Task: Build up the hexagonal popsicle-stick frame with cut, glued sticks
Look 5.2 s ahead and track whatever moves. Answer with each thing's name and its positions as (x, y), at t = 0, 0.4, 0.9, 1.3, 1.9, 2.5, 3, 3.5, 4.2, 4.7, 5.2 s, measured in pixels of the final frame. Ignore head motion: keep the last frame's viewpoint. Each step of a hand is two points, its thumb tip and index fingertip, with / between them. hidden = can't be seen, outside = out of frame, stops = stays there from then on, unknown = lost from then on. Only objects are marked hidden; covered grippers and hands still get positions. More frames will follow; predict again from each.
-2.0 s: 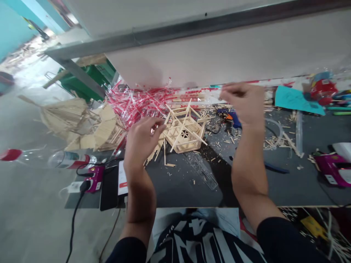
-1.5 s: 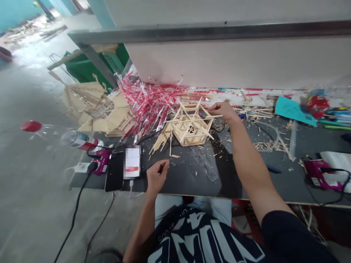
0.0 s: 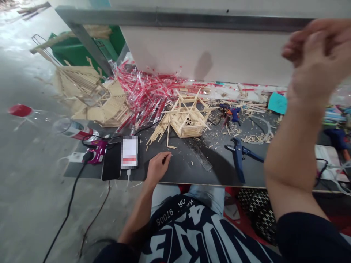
thin wooden stick: hidden hidden hidden hidden hidden (169, 127) (177, 147) (256, 155) (218, 123) (208, 111) (213, 107)
thin wooden stick: hidden (212, 83) (215, 109) (212, 108) (212, 108) (212, 108) (212, 108) (212, 108) hidden hidden hidden
left hand: (169, 155)/(171, 155) (168, 154)/(171, 155) (170, 155)/(172, 156) (170, 155)/(172, 156) (169, 155)/(172, 156) (169, 137)/(166, 139) (176, 159)/(175, 165) (203, 139)/(200, 137) (181, 95)/(180, 87) (177, 105)/(175, 99) unknown
right hand: (315, 28)/(303, 29) (221, 84)/(221, 86) (224, 111)/(223, 110) (209, 127)/(208, 120) (215, 118)/(218, 120) (207, 157)/(204, 157) (203, 159)/(197, 157) (245, 157)/(238, 157) (219, 128)/(219, 133) (207, 118)/(205, 124) (214, 112)/(212, 125)

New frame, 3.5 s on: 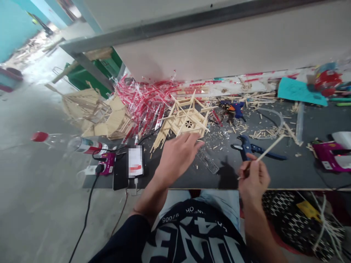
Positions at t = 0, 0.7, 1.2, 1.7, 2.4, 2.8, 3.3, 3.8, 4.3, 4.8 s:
hexagonal wooden stick frame: (188, 121) (188, 121) (189, 121) (191, 121) (197, 135) stops
thin wooden stick: (264, 154) (217, 123) (206, 112) (209, 108) (199, 111) (195, 120) (198, 118) (198, 120) (198, 120) (196, 119)
left hand: (202, 144)/(199, 141) (176, 101)/(174, 92) (174, 110)/(173, 104) unknown
right hand: (252, 158)/(245, 158) (218, 129)/(220, 134) (205, 119)/(205, 125) (211, 113)/(212, 126) (208, 116)/(212, 124) (212, 120)/(210, 123) (212, 121)/(209, 122) (211, 122)/(212, 124) (209, 121)/(209, 123) (208, 119)/(206, 121)

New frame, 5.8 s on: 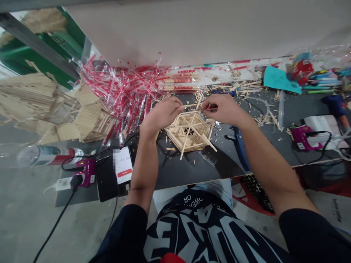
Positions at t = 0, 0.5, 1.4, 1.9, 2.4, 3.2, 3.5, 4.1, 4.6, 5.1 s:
thin wooden stick: (191, 106) (191, 105) (190, 105) (190, 105) (192, 105) (216, 145) (219, 145) (215, 146) (203, 149) (200, 149)
left hand: (184, 108)/(182, 115) (181, 112)/(181, 115) (181, 111)/(182, 115) (182, 110)/(183, 114) (186, 113)/(186, 115) (183, 153)/(191, 156) (187, 154)/(195, 156) (184, 158)/(193, 157) (186, 156)/(196, 155) (186, 154)/(196, 153)
right hand: (204, 113)/(201, 114) (201, 112)/(196, 112) (198, 113)/(195, 113) (197, 113)/(196, 113) (198, 112)/(196, 114) (202, 151)/(200, 155) (206, 152)/(203, 158) (203, 155)/(202, 162) (204, 153)/(204, 159) (200, 151)/(202, 157)

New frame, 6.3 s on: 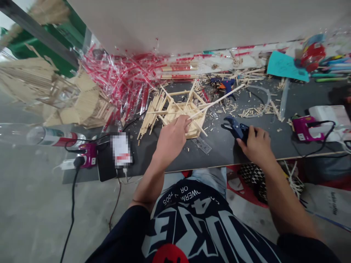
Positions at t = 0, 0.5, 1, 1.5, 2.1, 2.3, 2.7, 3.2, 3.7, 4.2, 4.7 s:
blue cutters: (239, 131) (223, 130) (207, 117) (201, 99) (230, 138) (225, 133) (216, 132) (212, 134) stops
thin wooden stick: (214, 103) (215, 99) (208, 97) (192, 75) (232, 121) (226, 116) (222, 116) stops
left hand: (178, 127)/(188, 121) (179, 122)/(189, 119) (180, 118)/(186, 118) (172, 96)/(177, 99) (206, 129)/(209, 129) (204, 128)/(207, 129) (197, 128)/(201, 128) (197, 128)/(200, 130) (200, 128)/(200, 130) stops
right hand: (238, 138)/(249, 127) (219, 141)/(220, 141) (203, 128)/(207, 133) (197, 112)/(202, 116) (224, 144)/(226, 150) (219, 142)/(223, 148) (212, 142)/(214, 147) (209, 143)/(207, 143) (209, 143)/(207, 143) (211, 143)/(211, 147) (210, 144)/(207, 144)

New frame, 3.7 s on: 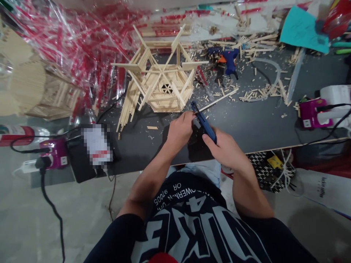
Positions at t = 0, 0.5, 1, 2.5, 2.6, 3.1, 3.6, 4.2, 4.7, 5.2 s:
hexagonal wooden stick frame: (166, 83) (166, 83) (166, 83) (166, 83) (166, 83) (166, 83) (166, 83) (164, 86) (167, 77) (165, 62)
blue cutters: (205, 123) (207, 124) (205, 124) (206, 124) (211, 124) (221, 123) (228, 121) stops
thin wooden stick: (214, 103) (217, 102) (216, 103) (191, 117) (190, 122) (187, 125) (161, 81) (156, 55) hidden hidden
left hand: (192, 116)/(193, 118) (192, 117)/(195, 118) (193, 117)/(194, 118) (184, 122)/(188, 122) (183, 126)/(187, 127) (163, 135)/(185, 126) (158, 77)/(157, 85) (147, 67)/(145, 72) (148, 56)/(146, 65) (151, 60)/(146, 58)
right hand: (203, 135)/(200, 135) (204, 136)/(205, 139) (203, 136)/(201, 136) (208, 134)/(210, 141) (212, 134)/(215, 140) (219, 126)/(226, 119) (167, 78)/(162, 85) (171, 59)/(167, 60) (189, 62)/(186, 64) (186, 57)/(183, 61)

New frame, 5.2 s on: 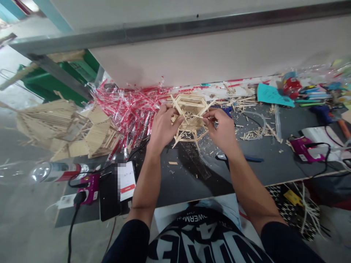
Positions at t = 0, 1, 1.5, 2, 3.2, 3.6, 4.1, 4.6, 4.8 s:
thin wooden stick: hidden (184, 113) (184, 112) (185, 105) (187, 107) stops
left hand: (181, 118)/(178, 117) (181, 115)/(178, 116) (182, 114)/(179, 115) (176, 117)/(180, 103) (182, 110)/(183, 108) stops
right hand: (205, 118)/(203, 120) (190, 110)/(190, 110) (191, 109)/(189, 110) (192, 108)/(188, 109) (191, 107)/(190, 109) (197, 110)/(197, 100) (198, 108)/(202, 103) (197, 109)/(196, 101) (195, 108)/(196, 101)

